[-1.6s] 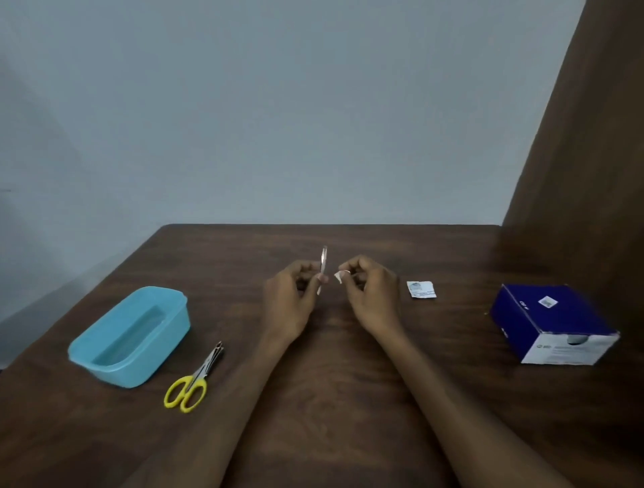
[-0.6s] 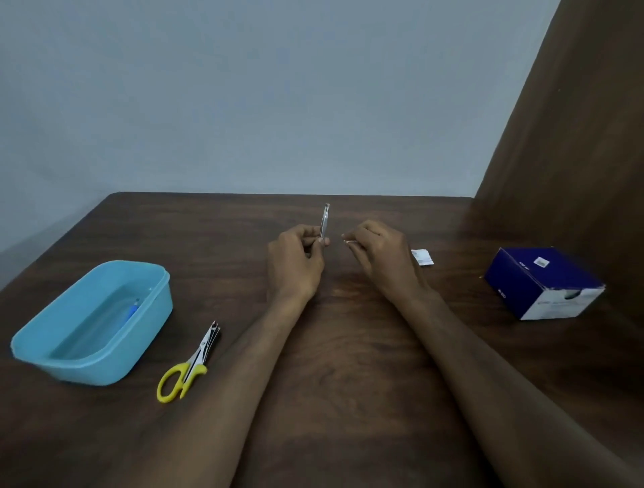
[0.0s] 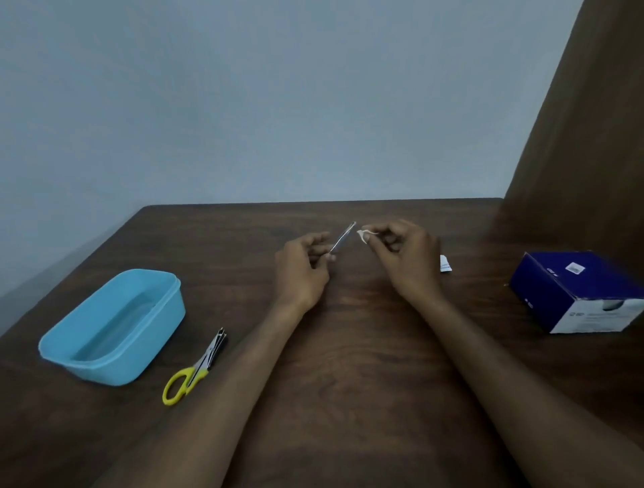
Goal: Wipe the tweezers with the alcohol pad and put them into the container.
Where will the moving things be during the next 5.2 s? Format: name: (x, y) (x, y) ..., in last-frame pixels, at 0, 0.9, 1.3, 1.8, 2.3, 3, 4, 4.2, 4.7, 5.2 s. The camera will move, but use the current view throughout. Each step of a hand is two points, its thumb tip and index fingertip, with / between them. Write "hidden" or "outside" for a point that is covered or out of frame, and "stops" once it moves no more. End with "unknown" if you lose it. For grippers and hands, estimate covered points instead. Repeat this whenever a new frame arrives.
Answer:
metal tweezers: (340, 240) (356, 235) (361, 228) (362, 229) (361, 228) (364, 233) (360, 233) (361, 232) (358, 233) (355, 227)
white alcohol pad: (365, 235) (350, 242) (355, 237) (357, 234) (355, 238) (373, 221) (383, 218) (386, 218) (369, 224) (353, 234)
left hand: (326, 257)/(326, 236) (344, 258)/(336, 222) (344, 250)/(332, 214) (345, 252)/(332, 217) (342, 248)/(333, 219) (350, 250)/(343, 231) (341, 247)/(342, 239) (342, 248)/(342, 239) stops
right hand: (367, 233)/(367, 230) (347, 241)/(351, 246) (354, 237)/(354, 238) (357, 235)/(353, 240) (356, 237)/(351, 244) (370, 220)/(356, 228) (383, 215)/(385, 219) (386, 214)/(388, 218) (370, 225)/(370, 226) (354, 234)/(361, 237)

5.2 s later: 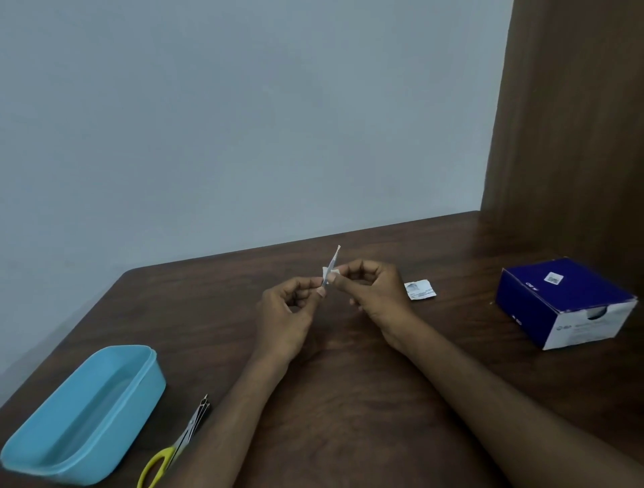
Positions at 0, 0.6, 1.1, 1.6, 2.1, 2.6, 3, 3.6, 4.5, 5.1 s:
white alcohol pad: (329, 274) (329, 273) (338, 278) (339, 266) (338, 268) (345, 261) (357, 249) (346, 266) stops
left hand: (322, 290)/(323, 284) (328, 292)/(325, 293) (330, 297)/(327, 297) (325, 292)/(324, 289) (327, 290)/(324, 280) (327, 293)/(324, 283) (324, 292)/(327, 290) (314, 285)/(322, 295) (314, 283)/(321, 295) (336, 291)/(329, 284)
right hand: (330, 274)/(337, 276) (326, 279)/(336, 276) (330, 276)/(341, 283) (337, 267)/(344, 269) (335, 270)/(342, 273) (346, 260)/(351, 264) (362, 249)/(362, 251) (346, 266)/(354, 256) (348, 258)/(350, 257) (345, 267)/(350, 255)

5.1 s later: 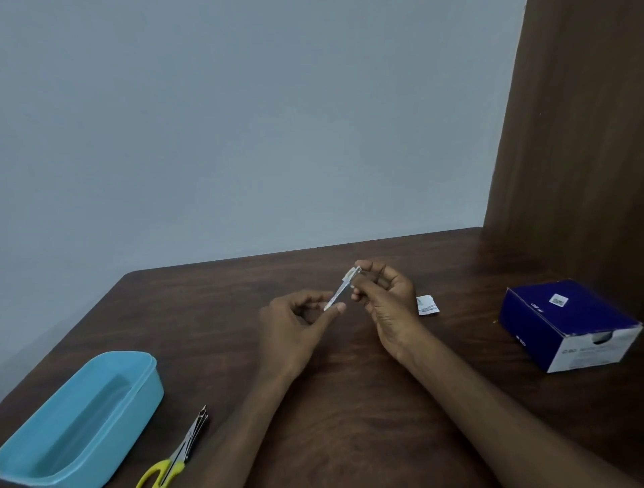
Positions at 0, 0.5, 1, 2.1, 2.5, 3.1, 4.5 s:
metal tweezers: (341, 288) (339, 286) (340, 295) (335, 280) (335, 281) (335, 284) (333, 277)
white alcohol pad: (351, 275) (348, 271) (350, 291) (333, 292) (348, 275) (345, 280) (367, 260)
left hand: (340, 304)/(334, 297) (331, 302)/(329, 307) (330, 302)/(327, 304) (326, 298)/(325, 289) (321, 295)/(321, 293) (321, 295)/(321, 296) (319, 296)/(320, 304)
right hand: (350, 280)/(355, 268) (347, 276)/(353, 265) (346, 276)/(359, 272) (330, 293)/(334, 296) (344, 275)/(347, 283) (341, 278)/(344, 288) (365, 262)/(366, 266)

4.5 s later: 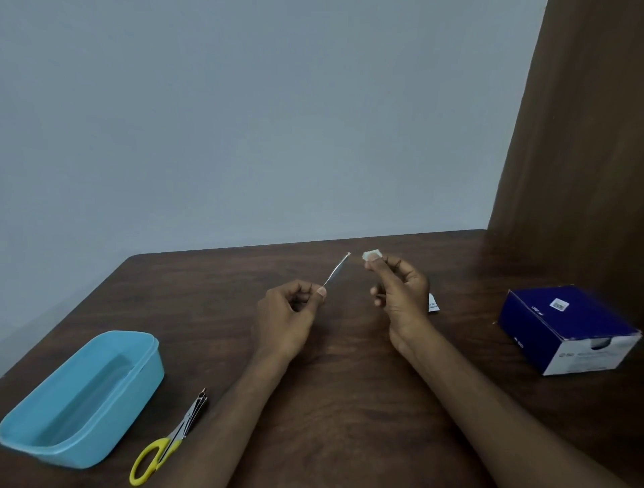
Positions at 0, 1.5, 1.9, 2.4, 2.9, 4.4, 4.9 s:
white alcohol pad: (371, 256) (334, 286) (355, 270) (332, 289) (350, 277) (349, 261) (335, 270)
left hand: (321, 289)/(322, 296) (324, 291)/(328, 300) (322, 286)/(324, 299) (326, 293)/(325, 303) (329, 292)/(327, 301) (312, 275)/(320, 306) (317, 278)/(321, 310)
right hand: (369, 257)/(370, 261) (335, 285)/(347, 280) (358, 275)/(369, 265) (333, 290)/(350, 277) (350, 279)/(357, 274) (350, 268)/(357, 259) (335, 279)/(345, 278)

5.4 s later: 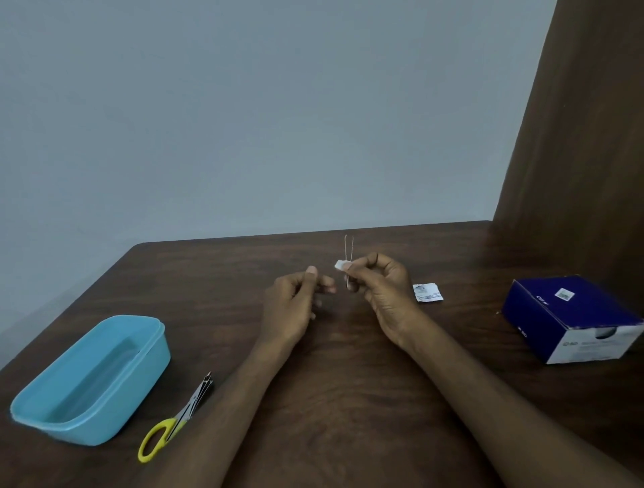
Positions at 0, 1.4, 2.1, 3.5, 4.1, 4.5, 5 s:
metal tweezers: (349, 261) (318, 280) (317, 279) (314, 277) (328, 268) (335, 273) (337, 292)
white alcohol pad: (342, 265) (329, 290) (331, 284) (323, 286) (334, 280) (335, 287) (331, 326)
left hand: (313, 265)/(332, 283) (307, 260)/(307, 272) (305, 260)/(304, 275) (303, 258)/(302, 265) (303, 257)/(310, 259) (337, 313)/(338, 304) (343, 307)/(330, 329)
right hand: (339, 270)/(353, 272) (325, 293)/(331, 280) (329, 286)/(331, 275) (324, 291)/(322, 270) (326, 280)/(334, 276) (334, 289)/(348, 295) (330, 308)/(351, 317)

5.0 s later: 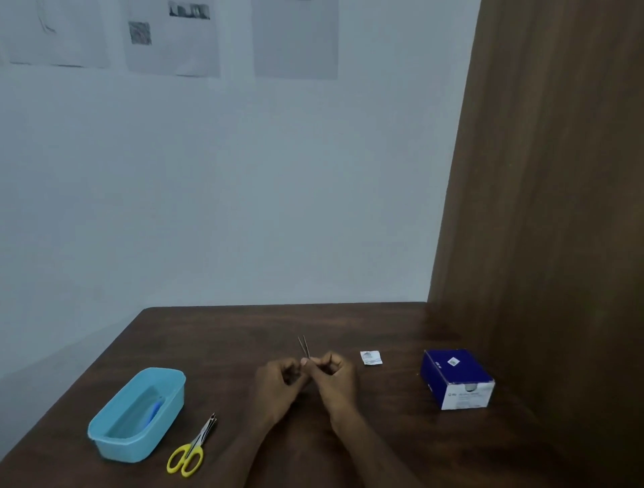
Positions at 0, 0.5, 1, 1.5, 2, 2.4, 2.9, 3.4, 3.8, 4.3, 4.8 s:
metal tweezers: (307, 355) (285, 394) (303, 412) (306, 429) (294, 410) (304, 427) (266, 394) (137, 402) (132, 423) hidden hidden
white alcohol pad: (302, 378) (297, 412) (298, 412) (318, 408) (291, 424) (320, 402) (303, 417) (297, 424) stops
left hand: (310, 366)/(301, 382) (283, 425)/(282, 428) (288, 436)/(284, 441) (297, 442)/(290, 436) (284, 429)/(288, 433) (292, 444)/(293, 453) (255, 408)/(251, 409) (122, 410)/(93, 412) (163, 425)/(108, 405) (191, 426)/(173, 405) (220, 418)/(196, 424)
right hand: (302, 366)/(315, 372) (296, 420)/(302, 417) (299, 414)/(303, 418) (317, 410)/(323, 419) (293, 427)/(296, 425) (320, 404)/(326, 406) (305, 416)/(305, 419) (296, 424)/(297, 428) stops

